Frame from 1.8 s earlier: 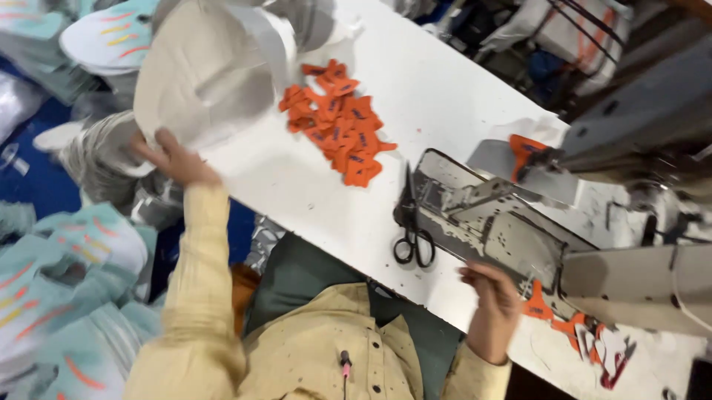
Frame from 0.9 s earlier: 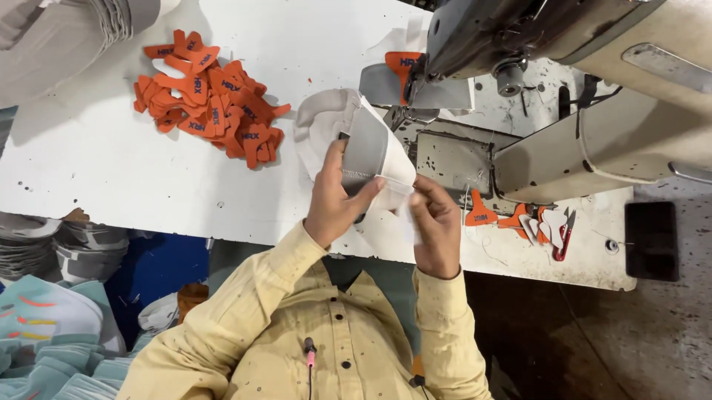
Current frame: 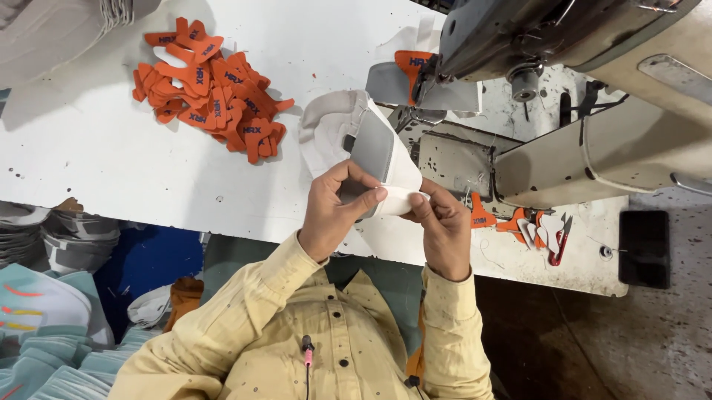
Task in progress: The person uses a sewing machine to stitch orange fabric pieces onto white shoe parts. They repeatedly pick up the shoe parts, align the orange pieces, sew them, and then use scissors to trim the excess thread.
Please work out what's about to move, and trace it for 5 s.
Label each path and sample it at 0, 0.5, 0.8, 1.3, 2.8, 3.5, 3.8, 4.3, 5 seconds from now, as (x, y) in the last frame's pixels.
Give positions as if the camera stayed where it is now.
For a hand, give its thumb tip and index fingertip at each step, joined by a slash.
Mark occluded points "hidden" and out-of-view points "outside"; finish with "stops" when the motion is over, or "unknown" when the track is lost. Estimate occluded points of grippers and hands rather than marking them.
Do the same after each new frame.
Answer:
white and grey shoe upper: (358, 148) (354, 151) (357, 159) (362, 154) (356, 155) (356, 142) (354, 141) (352, 142) (344, 158)
orange HRX patch: hidden hidden (259, 137) (273, 150) (288, 136) (373, 181) (373, 178) (373, 179) (363, 197)
left hand: (385, 192)/(374, 192) (376, 186)/(350, 195) (263, 148)/(246, 128) (262, 155)/(266, 144) (271, 138)/(280, 134) (369, 180)/(366, 164) (371, 178)/(368, 164) (370, 179)/(366, 164) (359, 205)/(353, 190)
right hand: (415, 196)/(409, 179) (400, 197)/(407, 184) (405, 196)/(410, 185) (405, 186)/(409, 174) (404, 191)/(408, 181) (399, 184)/(403, 172) (397, 184)/(401, 171) (396, 187)/(401, 172) (389, 212)/(395, 196)

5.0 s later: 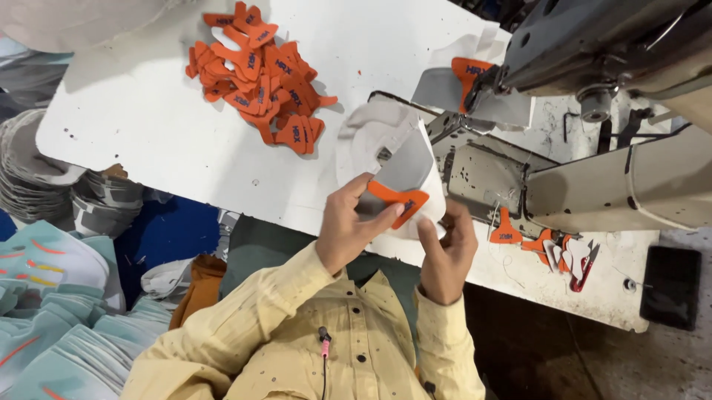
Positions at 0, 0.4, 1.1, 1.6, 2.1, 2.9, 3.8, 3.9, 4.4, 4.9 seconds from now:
white and grey shoe upper with orange patch: (469, 91) (469, 91) (469, 91) (469, 91) (464, 54) hidden (488, 42) (482, 42) (428, 61) (407, 64)
white and grey shoe upper: (389, 161) (421, 237) (473, 145) (472, 131) (473, 131) (472, 117) (450, 107) (448, 108) (453, 129) (462, 120)
orange HRX patch: (403, 202) (430, 271) (470, 145) (466, 132) (465, 127) (471, 90) (465, 80) (462, 82) (456, 111) (459, 100)
black scissors: (398, 158) (398, 158) (398, 158) (398, 158) (398, 158) (398, 158) (398, 158) (398, 158) (398, 158) (392, 181)
left hand: (400, 210)/(394, 194) (418, 284)/(422, 250) (462, 153)/(464, 104) (460, 137)/(462, 88) (452, 130)/(458, 82) (471, 87)/(519, 75) (453, 88)/(458, 49) (453, 92)/(450, 52) (452, 125)/(425, 104) (460, 114)/(427, 102)
right hand: (427, 222)/(433, 206) (466, 270)/(449, 243) (502, 188)/(481, 135) (510, 171)/(483, 122) (502, 175)/(492, 142) (470, 155)/(484, 112) (513, 138)/(499, 104) (512, 136)/(500, 104) (502, 104)/(498, 97) (531, 127)/(532, 120)

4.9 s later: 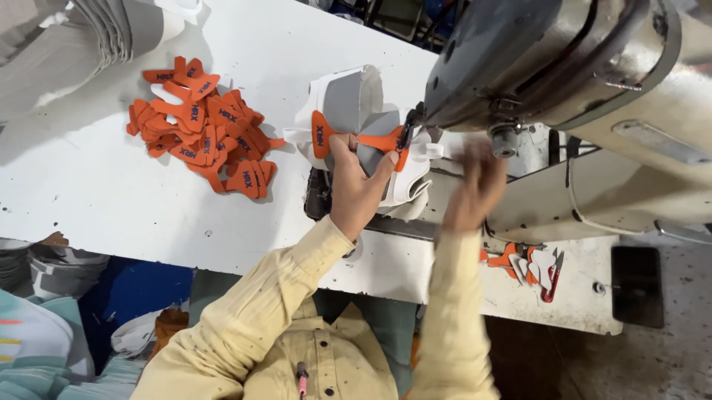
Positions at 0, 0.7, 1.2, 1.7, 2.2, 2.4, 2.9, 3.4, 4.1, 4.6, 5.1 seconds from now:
white and grey shoe upper with orange patch: (339, 111) (337, 119) (333, 121) (334, 130) (343, 18) hidden hidden hidden (337, 5) (337, 5) hidden
white and grey shoe upper: (398, 161) (396, 168) (396, 172) (395, 177) (395, 177) (393, 168) (399, 158) (399, 158) (399, 158) (397, 149) (404, 162)
orange HRX patch: (392, 143) (390, 149) (389, 152) (393, 158) (393, 158) (392, 147) (396, 138) (395, 121) (391, 121) (388, 130) (397, 158)
black scissors: (337, 233) (337, 252) (338, 286) (350, 247) (341, 226) (344, 220) stops
left hand: (395, 156)/(362, 147) (396, 156)/(362, 151) (391, 164)/(360, 155) (316, 153)/(309, 144) (330, 139)/(305, 85) (369, 137)/(360, 163) (398, 151)/(394, 130) (399, 132)/(390, 125) (398, 134)/(386, 127) (359, 134)/(363, 125) (378, 204)/(391, 166)
right hand: (470, 156)/(470, 150) (331, 253)/(333, 248) (332, 282)/(335, 271) (342, 277)/(349, 258) (335, 246)/(344, 236) (376, 247)/(384, 229) (396, 212)/(403, 186) (423, 196)/(422, 163) (431, 195)/(424, 162) (425, 194)/(431, 160) (442, 172)/(430, 159)

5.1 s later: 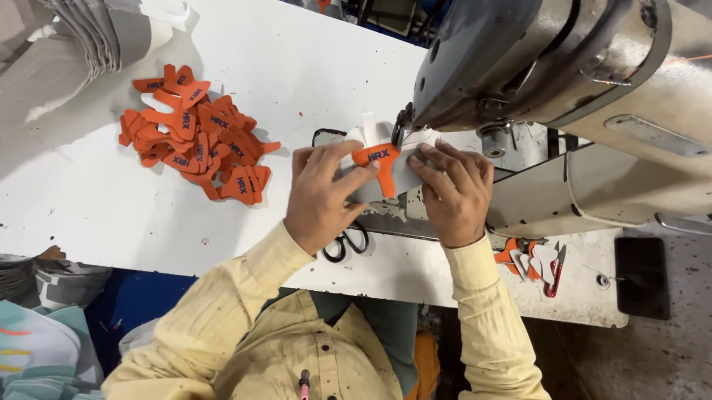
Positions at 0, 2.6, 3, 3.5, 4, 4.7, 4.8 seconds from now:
white and grey shoe upper: (387, 164) (388, 131) stops
orange HRX patch: (379, 161) (389, 123) stops
white and grey shoe upper: hidden (50, 86) (108, 125) (290, 205) (342, 195) stops
stack of white and grey shoe uppers: (61, 53) (61, 53) (104, 78) (83, 121) stops
left hand: (365, 207)/(374, 169) (23, 112)/outside (99, 179)/(62, 172) (195, 218)/(182, 198) (379, 239)/(365, 201) (361, 245)/(345, 244) (361, 246)/(345, 246)
right hand: (428, 172)/(414, 160) (504, 250)/(498, 235) (449, 260)/(445, 248) (415, 272)/(396, 252) (399, 255)/(405, 229) (395, 243)/(389, 224) (394, 245)/(386, 225)

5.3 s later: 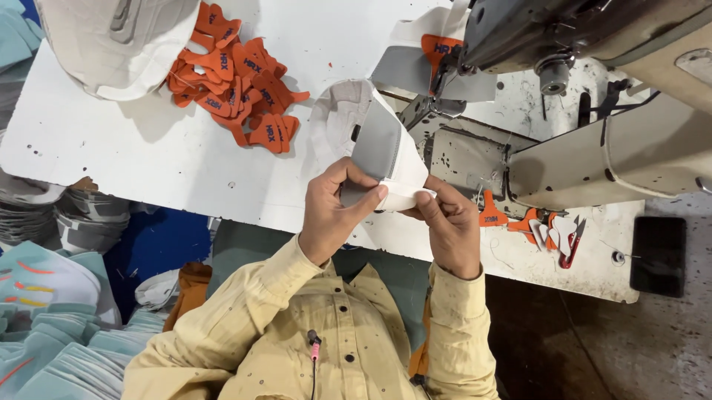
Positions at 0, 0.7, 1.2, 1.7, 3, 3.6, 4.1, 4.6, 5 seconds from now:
white and grey shoe upper: (369, 141) (360, 142) (358, 151) (368, 153) (362, 137) (361, 152) (381, 234) (445, 218) (432, 130)
orange HRX patch: hidden hidden (248, 135) (256, 165) (380, 177) (380, 186) (380, 267) (429, 236) (428, 133)
left hand: (383, 189)/(369, 190) (383, 181)/(353, 193) (269, 151)/(241, 132) (257, 163)/(255, 153) (376, 177)/(371, 166) (373, 182)/(335, 150) (380, 272)/(380, 235) (431, 238)/(429, 188) (427, 138)/(424, 89)
right hand: (422, 194)/(413, 174) (430, 196)/(406, 179) (404, 191)/(407, 182) (412, 186)/(413, 176) (404, 186)/(405, 172) (393, 193)/(404, 178) (427, 263)/(444, 218) (479, 266)/(443, 219) (477, 166)/(441, 121)

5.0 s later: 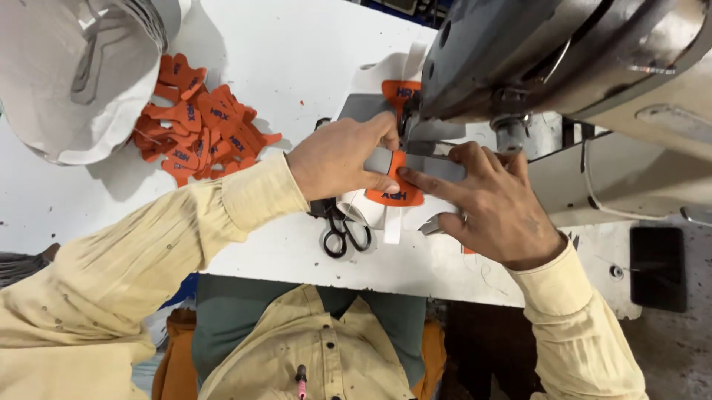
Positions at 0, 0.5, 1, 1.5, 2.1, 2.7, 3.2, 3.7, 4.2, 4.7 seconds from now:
white and grey shoe upper: (389, 98) (389, 98) (394, 79) (399, 60) (404, 54) (410, 48) (394, 53) (348, 83) (324, 101) (317, 94)
orange HRX patch: (400, 94) (400, 94) (407, 85) hidden hidden (423, 60) (404, 60) (356, 87) (333, 102) (326, 95)
white and grey shoe upper: (400, 183) (402, 164) (406, 161) (396, 151) (399, 143) (381, 142) (376, 143) (390, 167) (394, 152) (395, 145)
orange HRX patch: (396, 187) (397, 166) (399, 161) (394, 137) (388, 123) (390, 116) (383, 120) (388, 149) (390, 144) (388, 126)
left hand: (396, 193)/(388, 143) (398, 169)/(388, 124) (391, 162)/(389, 116) (390, 125)/(421, 85) (392, 118)/(438, 94) (377, 119)/(385, 84) (377, 126)/(366, 87) (381, 158)/(355, 130) (390, 158)/(359, 143) (392, 142)/(362, 132)
right hand: (450, 214)/(407, 175) (457, 187)/(410, 149) (451, 198)/(428, 167) (427, 196)/(415, 155) (401, 191)/(403, 148) (439, 162)/(425, 135) (447, 158)/(424, 132) (448, 141)/(437, 124) (422, 111)/(412, 91) (467, 149)/(463, 144)

